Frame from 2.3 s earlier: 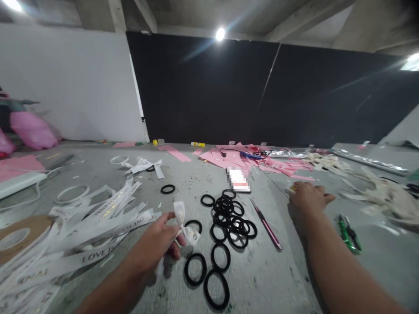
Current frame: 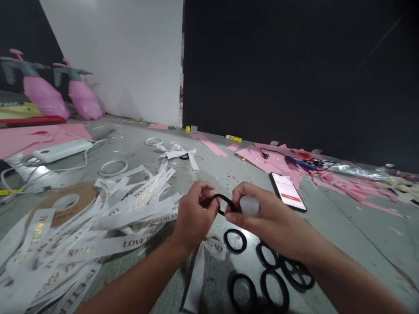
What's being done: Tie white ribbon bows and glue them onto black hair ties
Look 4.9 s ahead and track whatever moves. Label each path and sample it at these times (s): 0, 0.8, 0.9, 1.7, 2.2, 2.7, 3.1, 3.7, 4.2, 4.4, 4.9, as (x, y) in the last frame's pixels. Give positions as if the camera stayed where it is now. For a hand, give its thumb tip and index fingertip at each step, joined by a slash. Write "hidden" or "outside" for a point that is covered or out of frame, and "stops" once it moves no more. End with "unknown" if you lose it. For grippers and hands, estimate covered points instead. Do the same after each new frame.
black hair tie: (223, 204) (219, 206) (223, 214) (230, 214) stops
small glue bottle: (248, 206) (285, 179) (292, 176) (254, 195) (252, 191) (249, 190) (248, 191) (248, 192) (250, 191) stops
left hand: (218, 200)/(212, 191) (213, 205)/(213, 196) (219, 209)/(216, 198) (221, 221)/(231, 221) (226, 223)/(228, 218) (224, 219)/(226, 218) (223, 221)/(225, 220) (223, 222)/(225, 220) (226, 223)/(226, 215) (226, 224)/(226, 219) (226, 225)/(226, 221)
right hand: (227, 214)/(235, 208) (260, 176)/(261, 178) (266, 169)/(270, 176) (247, 183)/(252, 174) (250, 181)/(250, 177) (243, 187)/(244, 184) (240, 190)/(246, 188) (239, 190)/(246, 190) (238, 189)/(244, 189) (237, 190)/(243, 190) (241, 187)/(244, 185)

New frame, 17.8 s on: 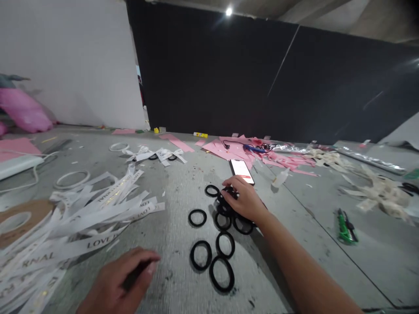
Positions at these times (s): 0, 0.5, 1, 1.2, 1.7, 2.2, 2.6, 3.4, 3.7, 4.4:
black hair tie: (198, 218) (195, 216) (176, 234) (181, 235) (175, 229) (153, 228) stops
left hand: (156, 270)/(160, 264) (194, 224)/(195, 226) (172, 246)/(173, 246) (176, 251)/(178, 250) (170, 241)/(173, 241) (148, 226)/(147, 239) stops
right hand: (225, 190)/(223, 187) (222, 190)/(224, 195) (224, 187)/(225, 194) (223, 189)/(224, 190) (215, 196)/(215, 198) (209, 200)/(211, 205) (208, 202)/(209, 200) (211, 198)/(209, 195) (213, 196)/(213, 203) (208, 203)/(207, 202)

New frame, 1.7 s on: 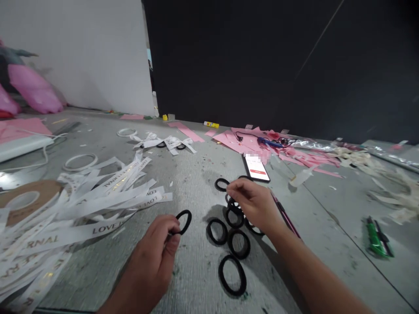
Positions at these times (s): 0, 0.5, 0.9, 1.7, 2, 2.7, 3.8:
black hair tie: (183, 222) (159, 220) (158, 220) (159, 220) (160, 220) (159, 220) (167, 223)
left hand: (177, 235)/(180, 234) (154, 217)/(153, 231) (150, 218)/(150, 231) (151, 218)/(150, 230) (151, 219)/(150, 232) (151, 219)/(151, 231) (159, 223)/(165, 222)
right hand: (229, 190)/(228, 193) (222, 194)/(224, 200) (220, 196)/(220, 194) (225, 192)/(222, 189) (227, 190)/(226, 198) (220, 197)/(220, 196) (239, 183)/(241, 201)

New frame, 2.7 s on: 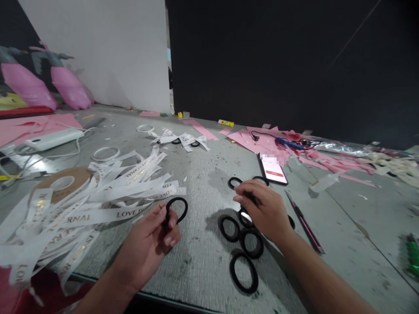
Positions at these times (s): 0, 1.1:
black hair tie: (176, 210) (184, 213)
left hand: (169, 208)/(168, 219) (177, 212)/(181, 213)
right hand: (235, 194)/(234, 193) (256, 181)/(257, 200)

